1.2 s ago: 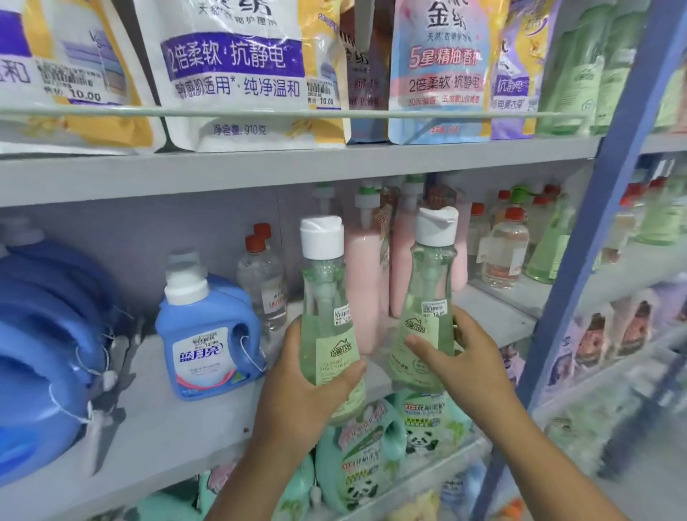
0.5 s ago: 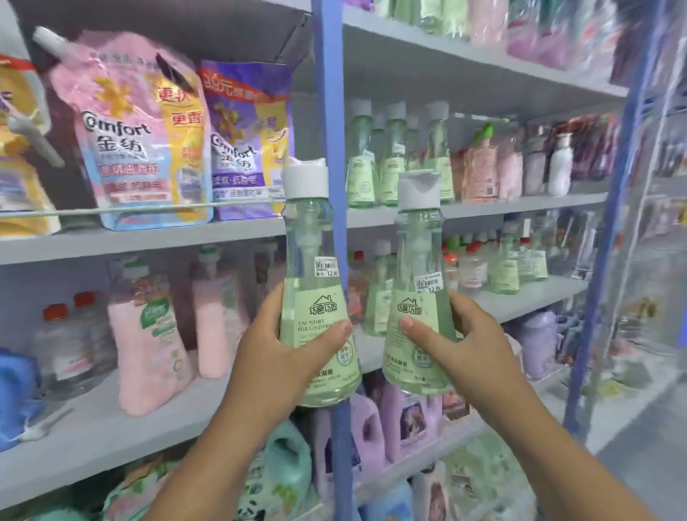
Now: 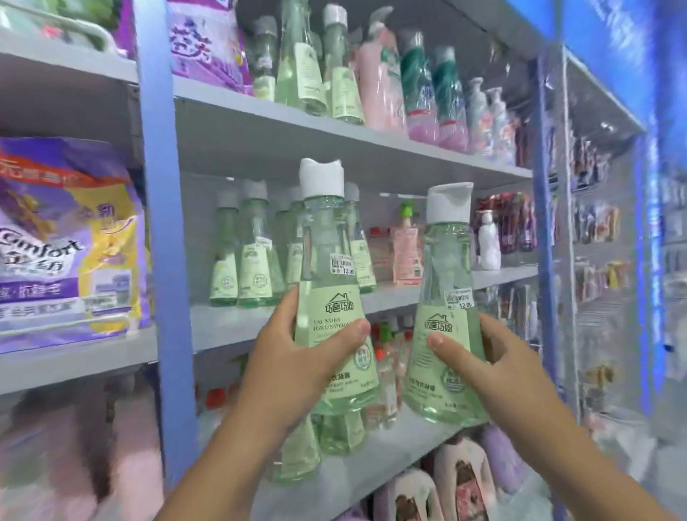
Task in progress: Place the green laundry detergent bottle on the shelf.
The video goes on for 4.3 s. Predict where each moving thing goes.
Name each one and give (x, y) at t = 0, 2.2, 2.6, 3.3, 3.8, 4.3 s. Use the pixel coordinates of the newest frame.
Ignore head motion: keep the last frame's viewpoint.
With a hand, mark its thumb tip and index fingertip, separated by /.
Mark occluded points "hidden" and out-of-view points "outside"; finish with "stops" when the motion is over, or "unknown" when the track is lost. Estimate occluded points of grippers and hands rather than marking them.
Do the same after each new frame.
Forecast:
green detergent bottle with white cap: (333, 301) (409, 246) (409, 246) (409, 246) hidden hidden
green detergent bottle with white cap: hidden hidden (245, 238) (233, 258) (195, 262) (199, 261)
green detergent bottle with white cap: (318, 250) (318, 250) (318, 250) (318, 250) (331, 253) (332, 254)
green detergent bottle with white cap: (357, 245) (357, 245) (363, 251) (379, 241) stops
left hand: (363, 328)/(333, 291) (286, 248)/(231, 242) (293, 263)/(253, 248) (245, 270)/(226, 266) (226, 277)/(172, 266) (225, 246)/(171, 255)
right hand: (434, 342)/(434, 320) (443, 230)/(439, 226) (345, 253)/(360, 231) (333, 226)/(341, 219) (315, 247)/(328, 238) (319, 247)/(331, 240)

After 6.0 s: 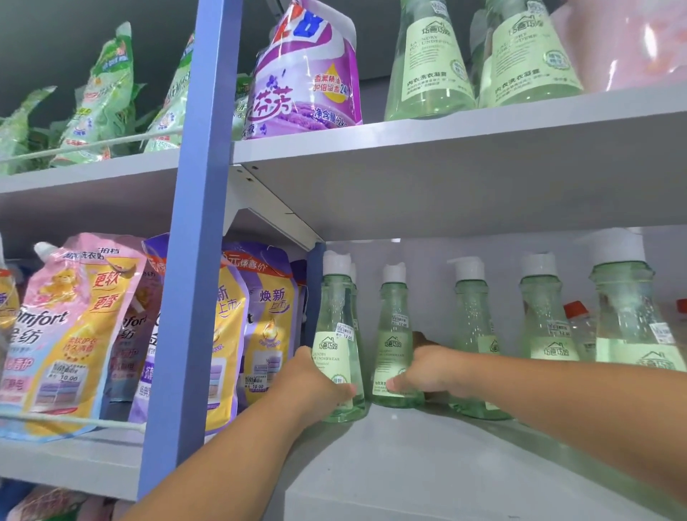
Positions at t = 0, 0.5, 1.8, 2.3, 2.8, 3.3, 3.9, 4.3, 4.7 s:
green detergent bottle with white cap: (633, 338) (633, 338) (633, 338) (633, 338) (653, 365) (460, 361) (316, 349) (311, 347) (310, 347)
green detergent bottle with white cap: (476, 338) (476, 338) (406, 349) (395, 346) (398, 334) stops
green detergent bottle with white cap: (547, 333) (547, 333) (547, 333) (547, 333) (547, 333) (565, 353) (508, 356) (393, 360) (386, 356)
left hand: (356, 387)/(322, 362) (351, 376)/(321, 365) (341, 366)/(310, 360) (341, 372)/(312, 367) (553, 351)/(517, 354) (487, 394)/(439, 352) (318, 384)/(306, 357) (345, 388)/(311, 356) (333, 386)/(303, 352)
right hand: (384, 388)/(393, 373) (406, 318)/(426, 327) (382, 396)/(414, 362) (363, 388)/(410, 360) (623, 360)/(656, 354) (566, 328)/(592, 347) (485, 379)/(486, 371) (357, 372)/(372, 373) (360, 427)/(370, 378)

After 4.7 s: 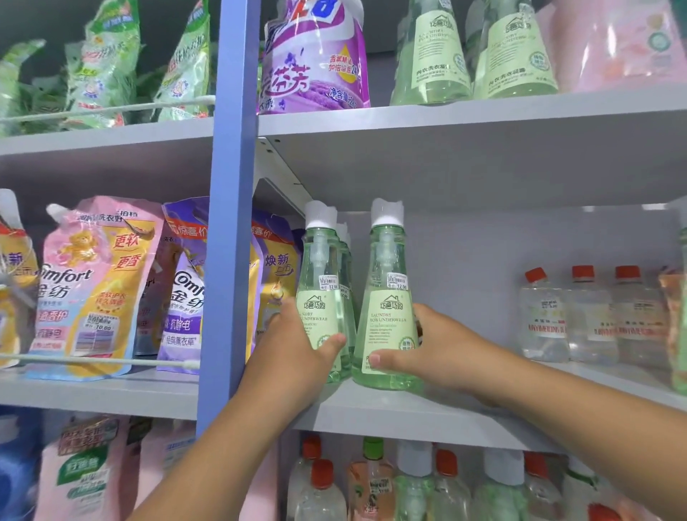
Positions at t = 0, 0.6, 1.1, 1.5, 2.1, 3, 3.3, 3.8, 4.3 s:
green detergent bottle with white cap: outside outside (684, 314) (481, 307) (433, 302) (486, 305) (486, 305) (486, 305) hidden
green detergent bottle with white cap: outside outside outside outside outside outside outside (685, 311) (476, 304)
green detergent bottle with white cap: (321, 301) (322, 286) (322, 286) (322, 286) (320, 304) stops
left hand: (342, 332)/(314, 306) (417, 277)/(367, 230) (432, 313)/(368, 266) (399, 312)/(361, 260) (337, 310)/(309, 287) (510, 303)/(493, 261) outside outside/(646, 300) (515, 327)/(460, 303)
right hand: (368, 359)/(374, 324) (640, 247)/(648, 215) (679, 353)/outside (465, 335)/(481, 321) (415, 331)/(435, 324) outside outside outside outside

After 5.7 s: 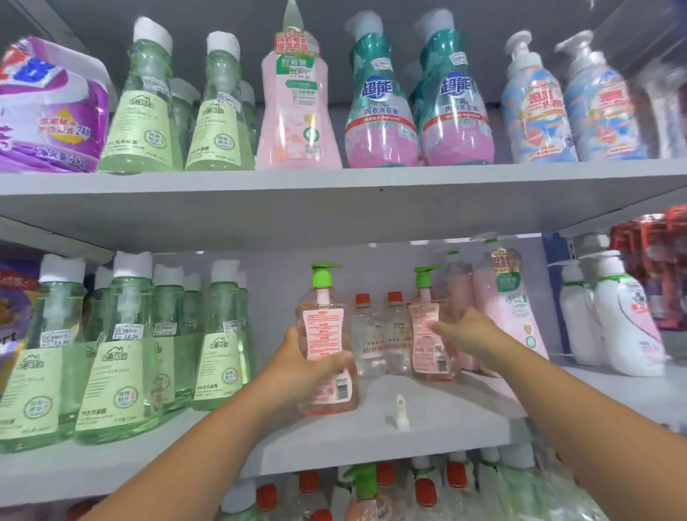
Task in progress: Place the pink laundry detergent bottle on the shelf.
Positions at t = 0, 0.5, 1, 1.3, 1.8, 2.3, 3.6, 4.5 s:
green detergent bottle with white cap: outside outside outside outside outside outside outside (195, 350)
green detergent bottle with white cap: outside outside outside outside outside outside outside (293, 341)
peach soap bottle with green pump: (325, 352) (177, 437) outside outside outside outside hidden hidden
peach soap bottle with green pump: (432, 335) (393, 460) outside outside outside outside hidden hidden
left hand: (348, 357)/(323, 336) (215, 440)/(185, 395) outside outside outside outside outside (227, 369)/(171, 311)

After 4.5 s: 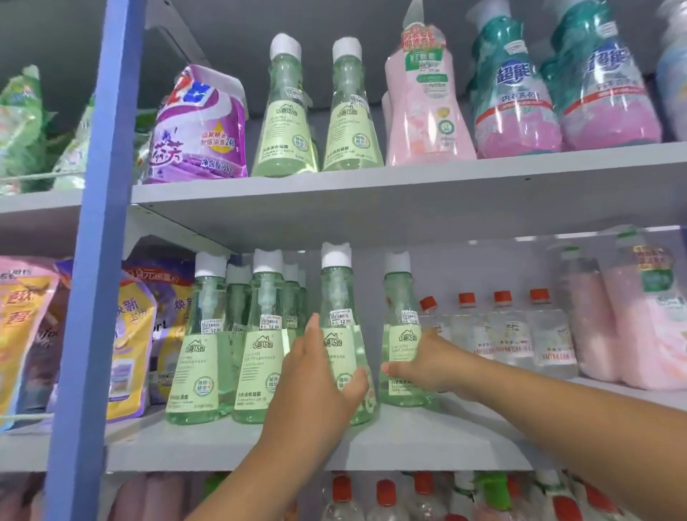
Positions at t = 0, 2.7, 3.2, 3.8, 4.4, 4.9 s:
green detergent bottle with white cap: (405, 338) (388, 328) stops
pink detergent pump bottle: (649, 317) hidden (578, 327) (549, 323) (623, 270) outside
pink detergent pump bottle: (588, 320) (588, 320) (588, 320) (620, 320) outside outside

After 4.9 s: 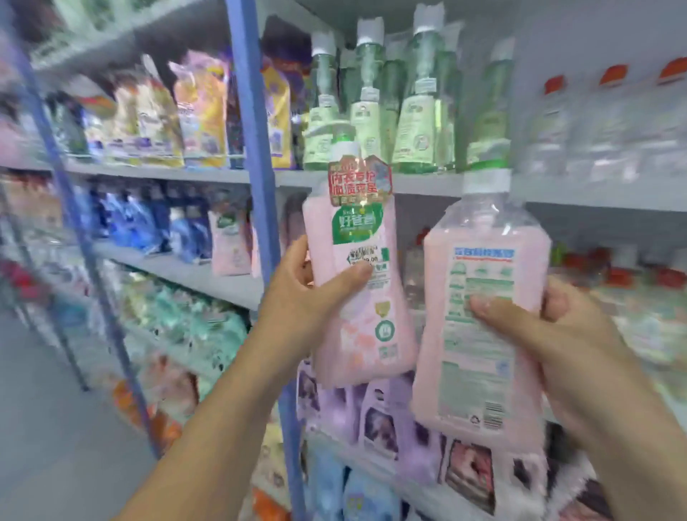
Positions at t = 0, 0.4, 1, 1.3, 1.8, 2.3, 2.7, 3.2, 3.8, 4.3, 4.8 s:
pink detergent pump bottle: (357, 274) (147, 322) (145, 253) (172, 241) (190, 230) (182, 228) stops
pink detergent pump bottle: (481, 317) (242, 334) (219, 258) (231, 249) (195, 238) (197, 230) (194, 235) stops
pink detergent pump bottle: hidden (270, 236) (270, 236) (270, 236) (270, 236) (270, 236) (270, 236) (260, 240) (256, 238) (259, 239) (281, 249)
pink detergent pump bottle: hidden hidden (317, 242) (317, 242) (317, 242) (317, 242) (317, 242) (310, 244) (307, 244) (280, 232) hidden
left hand: (367, 272)/(346, 241) (154, 314)/(138, 291) (149, 254)/(139, 239) (177, 243)/(166, 228) (190, 233)/(183, 222) (175, 245)/(182, 243) (251, 243)/(249, 225) (253, 253)/(254, 236) (244, 246)/(254, 232) (247, 255)/(254, 238) (264, 275)/(270, 250)
right hand: (484, 315)/(474, 282) (222, 327)/(234, 306) (206, 256)/(216, 246) (223, 243)/(231, 235) (190, 237)/(197, 228) (192, 232)/(210, 223) (300, 244)/(315, 248) (295, 248)/(313, 247) (302, 251)/(306, 246) (275, 251)/(279, 244) (272, 251)/(292, 237)

